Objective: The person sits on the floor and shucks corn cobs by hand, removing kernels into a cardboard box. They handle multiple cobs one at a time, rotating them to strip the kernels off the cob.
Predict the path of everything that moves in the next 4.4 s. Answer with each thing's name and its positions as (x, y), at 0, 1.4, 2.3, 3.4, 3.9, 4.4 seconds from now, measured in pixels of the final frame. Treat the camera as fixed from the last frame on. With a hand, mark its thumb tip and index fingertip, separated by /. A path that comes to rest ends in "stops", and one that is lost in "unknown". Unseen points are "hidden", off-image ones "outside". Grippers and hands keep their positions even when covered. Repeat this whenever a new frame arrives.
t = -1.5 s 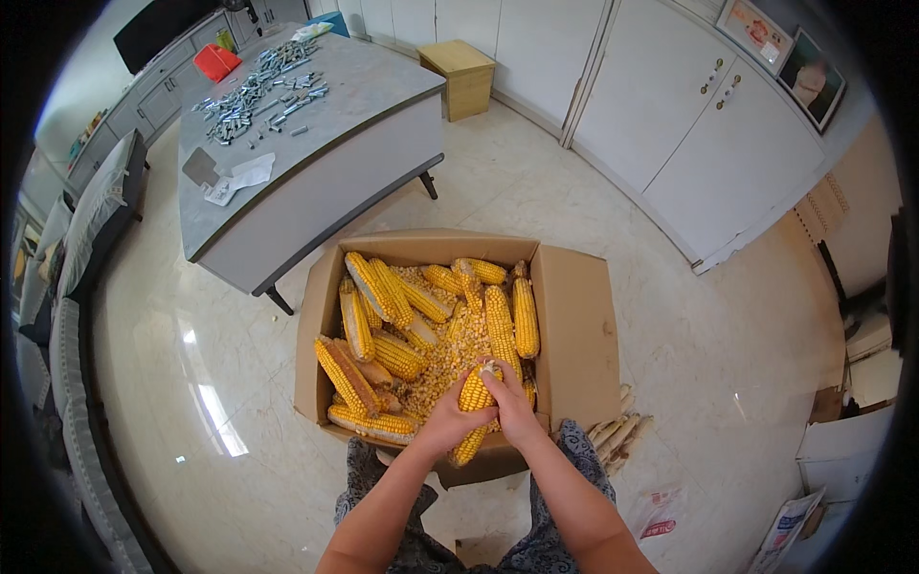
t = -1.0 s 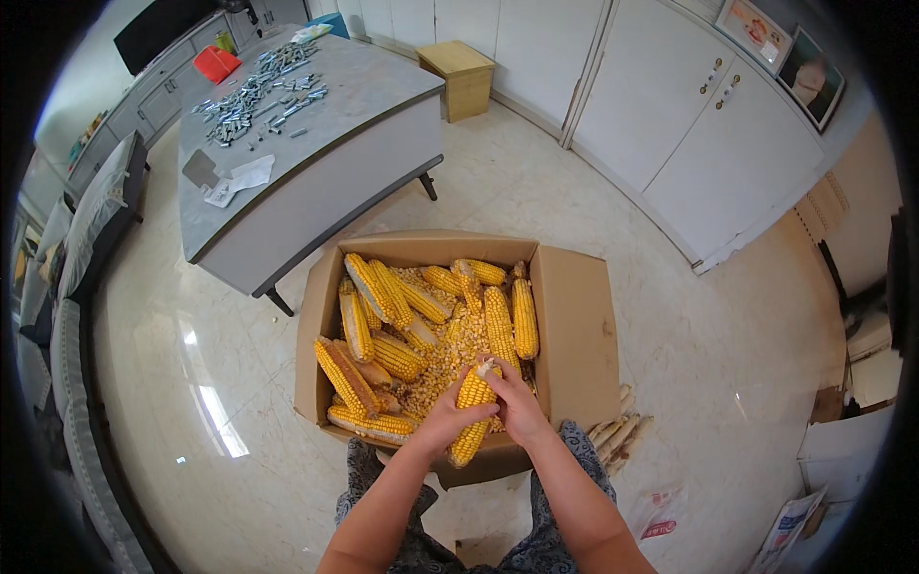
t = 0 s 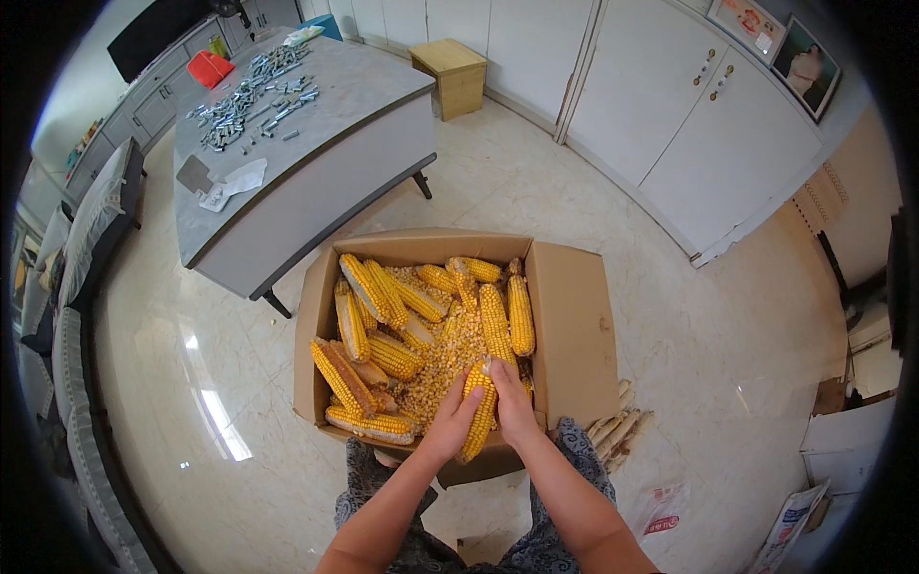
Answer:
yellow corn cob: (478, 409) (467, 389) (470, 396) (460, 397) (457, 403) (463, 408)
left hand: (478, 388)/(469, 371) (475, 395)/(448, 366) (482, 411)/(448, 376) (474, 407)/(446, 372) (471, 402)/(450, 369) (471, 402)/(457, 369)
right hand: (496, 366)/(484, 360) (474, 365)/(468, 356) (482, 364)/(470, 362) (471, 367)/(464, 360) (471, 366)/(461, 359) (478, 358)/(466, 350)

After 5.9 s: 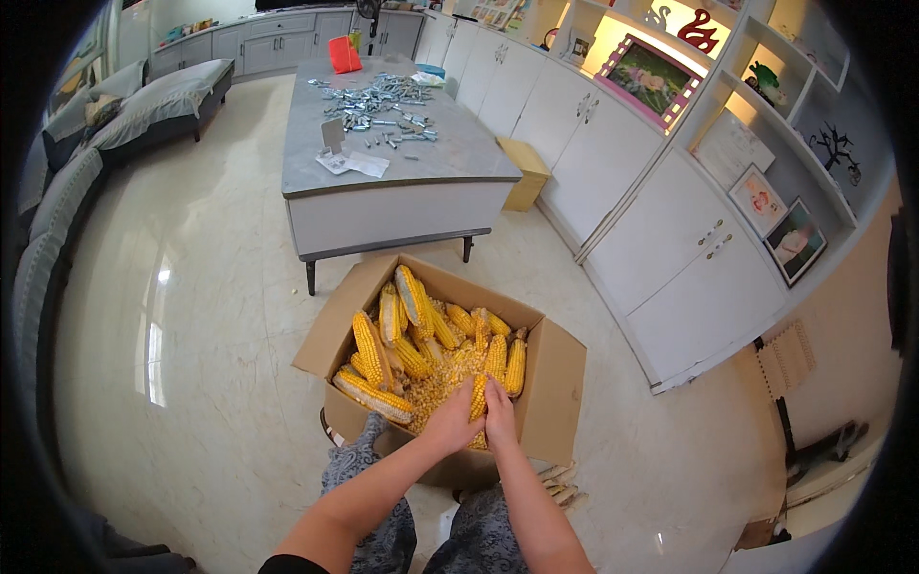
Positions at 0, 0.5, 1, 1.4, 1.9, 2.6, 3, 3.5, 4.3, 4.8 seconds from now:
yellow corn cob: (478, 402) (467, 397) (458, 401) (460, 403) (454, 409) (458, 417) (456, 421) (454, 400) (469, 400) (472, 404)
left hand: (483, 417)/(467, 378) (479, 409)/(457, 371) (474, 402)/(451, 374) (474, 394)/(460, 375) (470, 396)/(457, 377) (464, 379)/(463, 378) (458, 381)/(460, 386) (458, 368)/(453, 368) (467, 376)/(453, 381) (472, 379)/(452, 375)
right hand: (488, 383)/(485, 375) (480, 380)/(476, 373) (477, 381)/(470, 376) (483, 377)/(474, 377) (474, 381)/(470, 381) (477, 387)/(474, 380) (474, 386)/(465, 387) (457, 402)/(463, 396) (461, 420)/(468, 411) (463, 422)/(466, 413)

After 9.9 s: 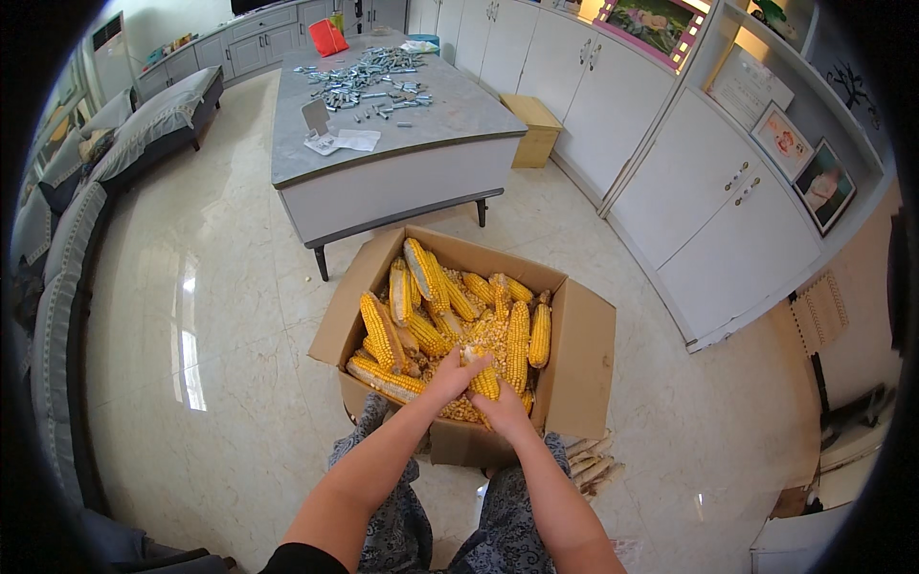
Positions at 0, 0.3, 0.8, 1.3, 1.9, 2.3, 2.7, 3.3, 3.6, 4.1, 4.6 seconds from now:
left hand: (490, 352)/(469, 347) (489, 359)/(471, 352) (487, 364)/(467, 350) (490, 357)/(470, 346) (488, 361)/(479, 355) (495, 361)/(474, 346) (486, 358)/(481, 358) (486, 357)/(482, 351) (487, 356)/(488, 349) (480, 347)/(479, 348) (486, 355)/(480, 350)
right hand: (474, 393)/(485, 383) (474, 397)/(483, 384) (480, 400)/(482, 391) (484, 396)/(483, 393) (484, 396)/(483, 394) (482, 399)/(484, 394) (486, 399)/(486, 395) (491, 393)/(485, 397) (502, 386)/(491, 391) (495, 389)/(487, 395) (494, 389)/(485, 393)

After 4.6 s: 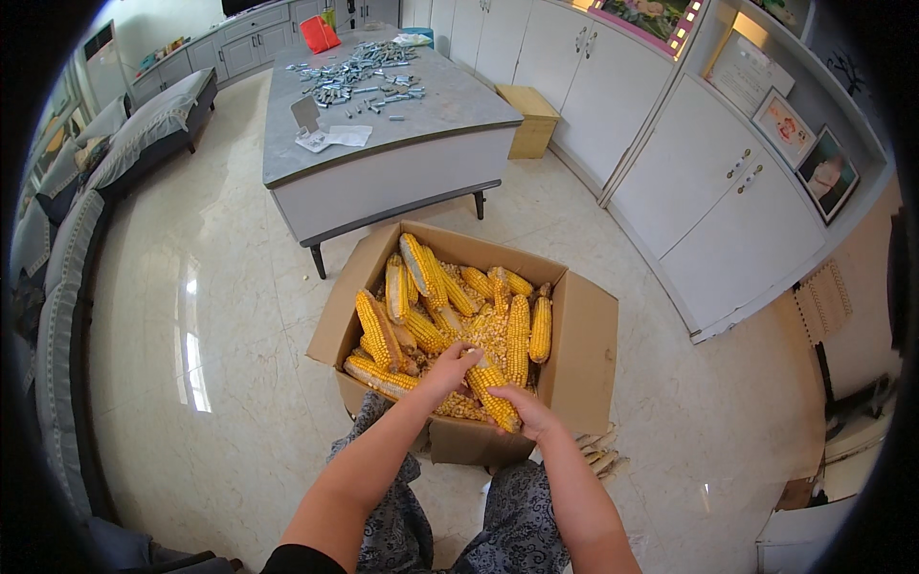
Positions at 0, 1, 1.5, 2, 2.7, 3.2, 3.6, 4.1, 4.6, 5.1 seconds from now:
yellow corn cob: (491, 389) (491, 383) (489, 380) (487, 381) (491, 374) (479, 354) (470, 347) (469, 324) (465, 322) (459, 326)
left hand: (483, 352)/(478, 347) (487, 357)/(477, 341) (488, 353)/(477, 341) (481, 354)/(471, 341) (481, 357)/(500, 375) (464, 343)/(481, 349) (455, 334)/(473, 340) (455, 315)/(471, 319) (447, 310)/(468, 316) (443, 312)/(465, 318)
right hand: (492, 387)/(483, 391) (494, 380)/(490, 385) (485, 381)/(489, 380) (478, 389)/(490, 378) (524, 347)/(509, 346) (477, 362)/(495, 342) (470, 355)/(486, 330) (467, 335)/(485, 317) (479, 325)/(475, 313) (474, 332)/(472, 318)

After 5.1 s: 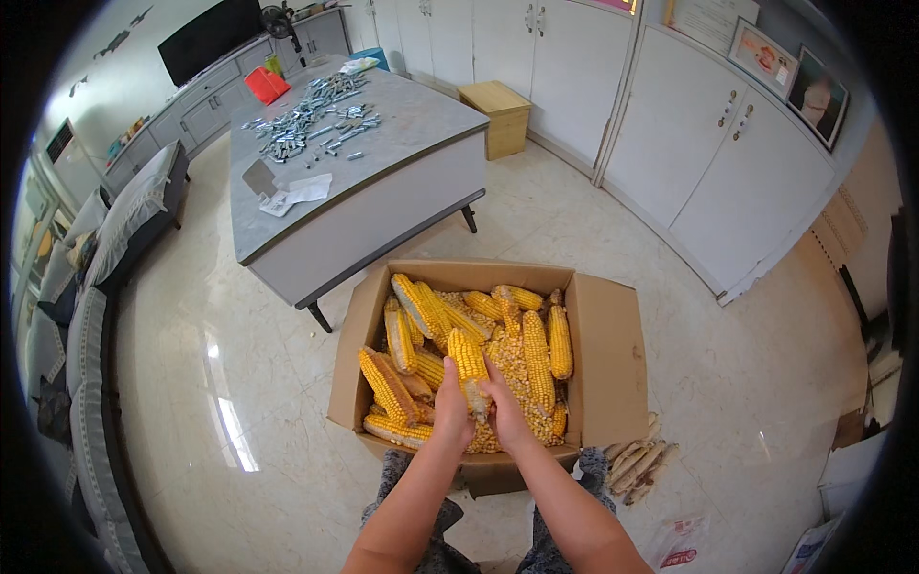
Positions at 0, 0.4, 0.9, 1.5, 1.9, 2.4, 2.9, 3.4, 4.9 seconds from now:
yellow corn cob: (468, 370) (481, 374) (488, 376) (484, 367) (480, 366) (480, 366) (478, 366) (484, 368) (487, 372)
left hand: (447, 360)/(473, 359) (460, 359)/(489, 369) (467, 359)/(492, 370) (462, 361)/(481, 362) stops

